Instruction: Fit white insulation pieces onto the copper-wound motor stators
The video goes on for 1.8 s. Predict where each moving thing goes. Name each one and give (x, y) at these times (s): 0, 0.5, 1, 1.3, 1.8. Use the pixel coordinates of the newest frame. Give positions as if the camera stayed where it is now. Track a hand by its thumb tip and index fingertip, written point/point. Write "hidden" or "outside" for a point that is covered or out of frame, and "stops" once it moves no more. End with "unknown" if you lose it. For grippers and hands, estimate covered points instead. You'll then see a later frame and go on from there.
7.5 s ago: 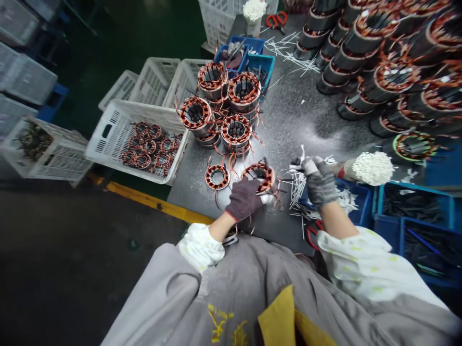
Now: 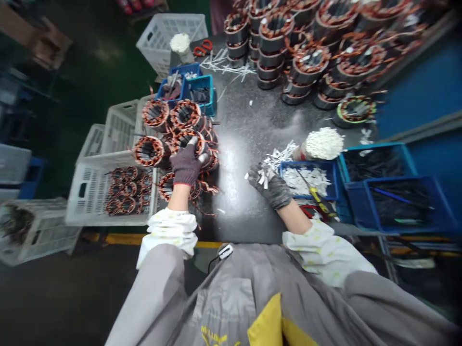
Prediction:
left hand: (207, 155)/(196, 138) (294, 188)/(296, 183) (252, 183)/(248, 171) (242, 196)/(235, 186) (246, 188)/(245, 190)

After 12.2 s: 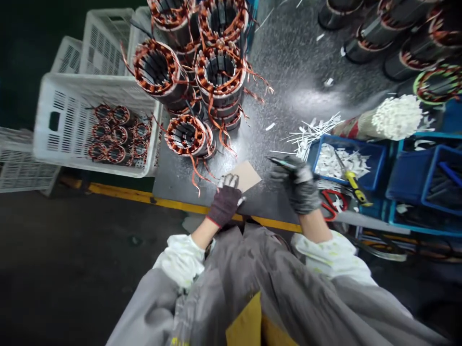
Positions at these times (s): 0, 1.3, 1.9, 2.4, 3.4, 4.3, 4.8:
black marker pen: (283, 163) (256, 178) (257, 176) (257, 182) (258, 183) (273, 192) (275, 194)
left hand: (243, 199)/(239, 195) (252, 198)/(248, 188) (252, 199)/(249, 193) (252, 195)/(249, 187) (247, 196)/(244, 191) (247, 197)/(245, 191) (262, 212)/(251, 202)
right hand: (287, 167)/(274, 161) (251, 180)/(249, 175) (253, 178)/(251, 173) (255, 182)/(254, 178) (254, 183)/(254, 180) (265, 185)/(267, 187) (278, 184)/(271, 191)

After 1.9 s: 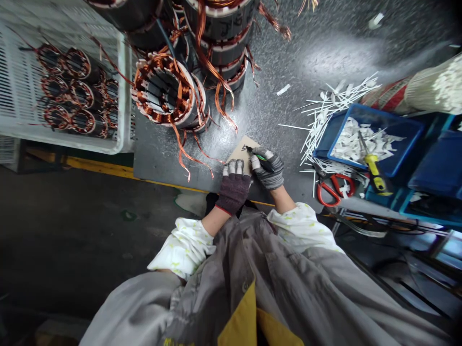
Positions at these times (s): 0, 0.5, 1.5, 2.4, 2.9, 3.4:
small cardboard piece: (244, 155) (248, 152) (248, 151) (250, 153) (254, 161) (254, 161)
black marker pen: (258, 156) (258, 163) (259, 164) (276, 175) (283, 181) (327, 244)
left hand: (250, 181)/(246, 174) (250, 177)/(247, 167) (244, 178)/(241, 172) (244, 179)/(241, 172) (263, 200)/(250, 187) (295, 258)/(275, 241)
right hand: (253, 157)/(251, 152) (255, 163)/(254, 158) (254, 164)/(254, 160) (267, 167)/(269, 169) (294, 170)/(278, 178) (338, 307)/(288, 256)

